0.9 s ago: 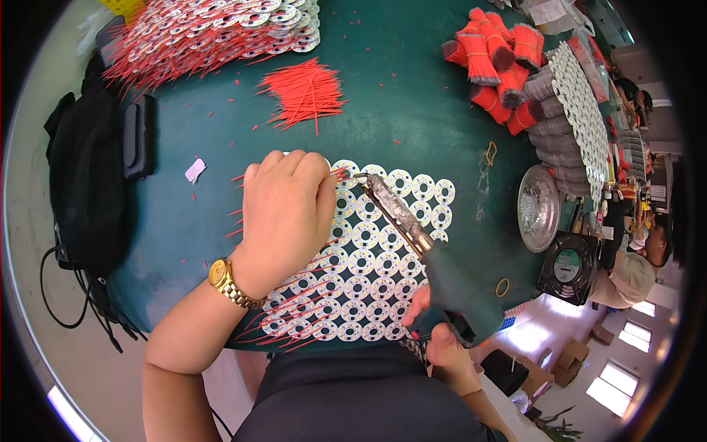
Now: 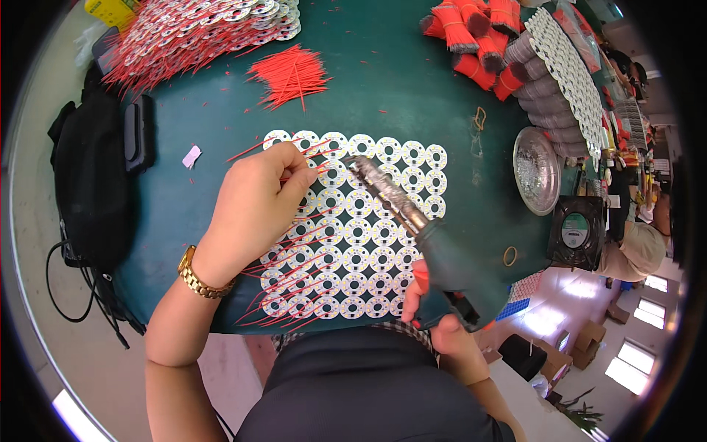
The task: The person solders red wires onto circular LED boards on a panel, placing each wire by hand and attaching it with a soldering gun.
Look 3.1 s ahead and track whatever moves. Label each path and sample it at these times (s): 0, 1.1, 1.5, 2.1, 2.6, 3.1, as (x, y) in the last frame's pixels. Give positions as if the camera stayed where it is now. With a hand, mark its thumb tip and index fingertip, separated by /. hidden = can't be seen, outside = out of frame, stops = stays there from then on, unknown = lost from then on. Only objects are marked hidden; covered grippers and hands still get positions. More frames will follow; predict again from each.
dark green soldering gun: (433, 245) (420, 249) (440, 252) (447, 259) (427, 255) (422, 256)
left hand: (309, 175)/(296, 182) (309, 172)/(294, 178) (309, 171)/(294, 176) (327, 182)/(314, 187) (322, 184)/(307, 189) (320, 181)/(305, 187)
right hand: (457, 331)/(412, 259) (422, 330)/(401, 306) (447, 336)/(408, 270) (459, 340)/(417, 275) (439, 347)/(406, 280) (421, 335)/(404, 309)

